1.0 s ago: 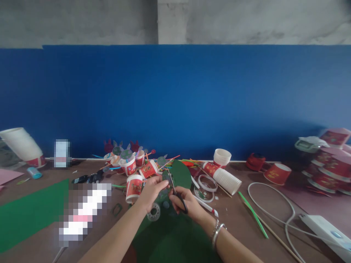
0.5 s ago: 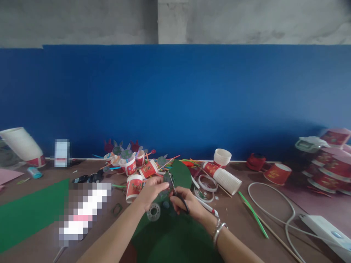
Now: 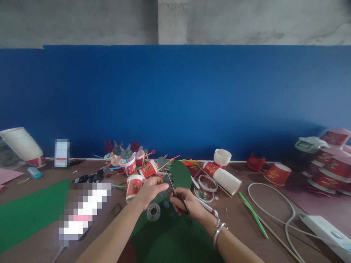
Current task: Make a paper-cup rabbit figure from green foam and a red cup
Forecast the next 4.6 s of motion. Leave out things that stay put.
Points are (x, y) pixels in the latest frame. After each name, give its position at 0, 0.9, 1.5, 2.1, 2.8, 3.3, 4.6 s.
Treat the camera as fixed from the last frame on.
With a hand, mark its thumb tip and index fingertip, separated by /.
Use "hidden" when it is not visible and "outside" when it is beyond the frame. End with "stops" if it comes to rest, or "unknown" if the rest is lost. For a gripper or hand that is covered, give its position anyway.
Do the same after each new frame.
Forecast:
black-handled scissors: (176, 194) (176, 193) (176, 194) (177, 195) (184, 186) (177, 192) (176, 194)
left hand: (170, 185)/(172, 190) (170, 181)/(166, 187) (169, 184)/(162, 189) (167, 186)/(163, 189) (175, 190)/(173, 189) (167, 179)/(164, 186) (166, 180)/(162, 185)
right hand: (169, 199)/(171, 201) (169, 198)/(172, 201) (169, 199)/(170, 201) (171, 200)/(172, 203) (176, 189)/(178, 182) (170, 195)/(168, 194) (168, 198)/(170, 200)

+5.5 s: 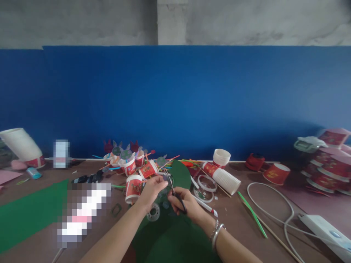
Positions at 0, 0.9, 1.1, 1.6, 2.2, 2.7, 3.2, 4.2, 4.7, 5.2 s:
black-handled scissors: (175, 193) (175, 193) (175, 194) (175, 195) (174, 195) (175, 195) (175, 194) (175, 195) (183, 186) (174, 196)
small round green foam piece: (166, 180) (167, 181) (166, 181) (166, 182) (166, 182) (166, 183) (166, 183) (166, 183) (170, 207) (165, 200)
left hand: (168, 182)/(163, 186) (168, 181)/(165, 186) (168, 182)/(165, 186) (167, 183)/(161, 186) (167, 185)/(162, 187) (166, 185)/(161, 187) (165, 183)/(163, 183) (166, 182)/(164, 186) (173, 212)/(176, 212) (164, 211)/(166, 205)
right hand: (167, 198)/(170, 201) (167, 198)/(169, 199) (166, 198)/(169, 200) (167, 200)/(170, 202) (166, 201)/(170, 203) (167, 201)/(170, 204) (167, 200)/(171, 202) (167, 199)/(170, 201) (175, 185)/(176, 190) (179, 204)/(174, 195)

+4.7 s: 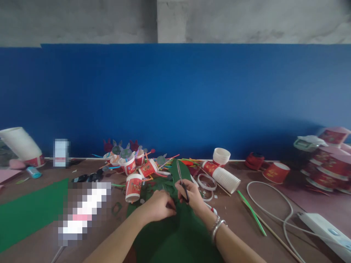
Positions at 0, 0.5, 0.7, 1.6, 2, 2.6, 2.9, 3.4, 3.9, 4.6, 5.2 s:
black-handled scissors: (183, 185) (174, 195) (174, 194) (176, 197) (180, 194) (183, 190) (181, 190) stops
small round green foam piece: (169, 206) (165, 199) (164, 198) (157, 192) (160, 190) (160, 191) (161, 191) (161, 191) (158, 194) (160, 191) (158, 182)
left hand: (173, 211)/(176, 211) (164, 210)/(166, 203) (161, 206)/(166, 204) (150, 193)/(157, 189) (161, 196)/(160, 184) (161, 198)/(160, 188) (161, 199)/(160, 188) (164, 200)/(162, 190) (155, 205)/(160, 198) (159, 197)/(162, 185) (159, 182)/(161, 184)
right hand: (175, 184)/(176, 188) (178, 203)/(174, 194) (178, 203)/(172, 193) (177, 209)/(173, 200) (178, 199)/(178, 195) (183, 197)/(185, 188) (184, 196)/(185, 193) (184, 199)/(185, 194) (184, 198)/(185, 193) (185, 199)/(186, 192) (185, 200)/(186, 190)

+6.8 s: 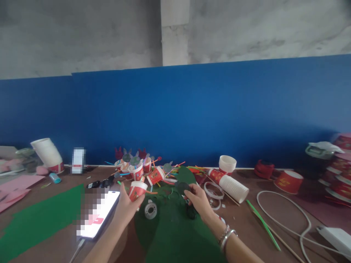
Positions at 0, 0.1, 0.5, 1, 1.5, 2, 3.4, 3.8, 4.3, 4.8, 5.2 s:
small round green foam piece: (182, 189) (182, 189) (186, 175) (184, 186) (184, 185) (184, 186) hidden hidden hidden hidden hidden
red paper cup with straw arms: (137, 192) (142, 194) (174, 199) (180, 206) (183, 207) (182, 208) (179, 204) (180, 206) (179, 202) (171, 197) (173, 196)
left hand: (144, 191)/(123, 182) (148, 194)/(125, 181) (179, 204)/(162, 182) (183, 215)/(168, 189) (183, 217)/(173, 192) (185, 218)/(172, 191) (181, 214)/(172, 191) (182, 215)/(176, 193) (181, 212)/(166, 187) (173, 199)/(159, 183) (173, 201)/(168, 191)
right hand: (185, 190)/(185, 191) (184, 190)/(185, 191) (191, 180)/(191, 183) (185, 185)/(191, 191) (185, 185)/(187, 186) (185, 187)/(184, 188) (186, 185)/(184, 185) (184, 190)/(188, 200) (184, 187)/(181, 187) (198, 180)/(195, 178) (213, 191)/(209, 193)

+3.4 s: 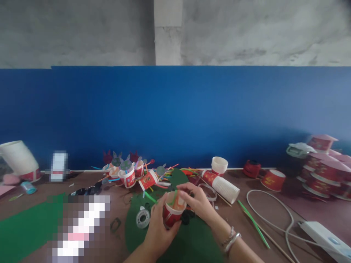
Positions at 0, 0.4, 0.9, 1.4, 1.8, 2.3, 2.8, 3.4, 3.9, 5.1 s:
red paper cup with straw arms: (173, 210) (174, 212) (173, 208) (164, 202) (166, 201) (169, 202) (169, 200) (170, 198) (171, 199) (172, 204)
thin white tape roll: (208, 191) (208, 191) (208, 191) (205, 191) (202, 190) (198, 183) (184, 184) (182, 188) (182, 187) (217, 202)
left hand: (175, 220)/(166, 196) (177, 221)/(170, 198) (175, 218)/(159, 192) (167, 204)/(152, 188) (167, 207)/(162, 195) (169, 205)/(170, 193) (177, 202)/(182, 184) (176, 193)/(178, 195) (175, 193)/(177, 195) (174, 190)/(178, 196)
right hand: (181, 189)/(178, 189) (178, 195)/(182, 205) (178, 192)/(175, 191) (192, 183)/(189, 180) (207, 193)/(202, 196) (200, 188)/(198, 190) (184, 192)/(182, 194) (183, 195)/(178, 197) (182, 194)/(178, 198) (182, 194)/(181, 196)

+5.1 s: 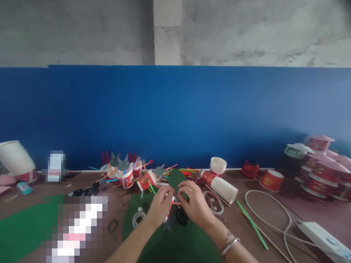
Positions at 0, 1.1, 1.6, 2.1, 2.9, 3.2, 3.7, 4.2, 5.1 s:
red paper cup with straw arms: (171, 205) (174, 212) (178, 215) (178, 215) (181, 212) (180, 216) (182, 220) (180, 216) (177, 216)
left hand: (173, 191)/(176, 196) (173, 200)/(176, 203) (178, 206)/(181, 209) (178, 206)/(181, 209) (181, 210)/(185, 213) (179, 208)/(182, 211) (176, 208)/(180, 203) (186, 209)/(180, 193) (176, 201)/(173, 200)
right hand: (180, 195)/(179, 197) (184, 189)/(182, 191) (183, 194)/(182, 197) (183, 194)/(182, 197) (178, 195)/(180, 187) (179, 196)/(180, 194) (183, 199)/(185, 201) (182, 194)/(184, 197) (182, 191)/(179, 190)

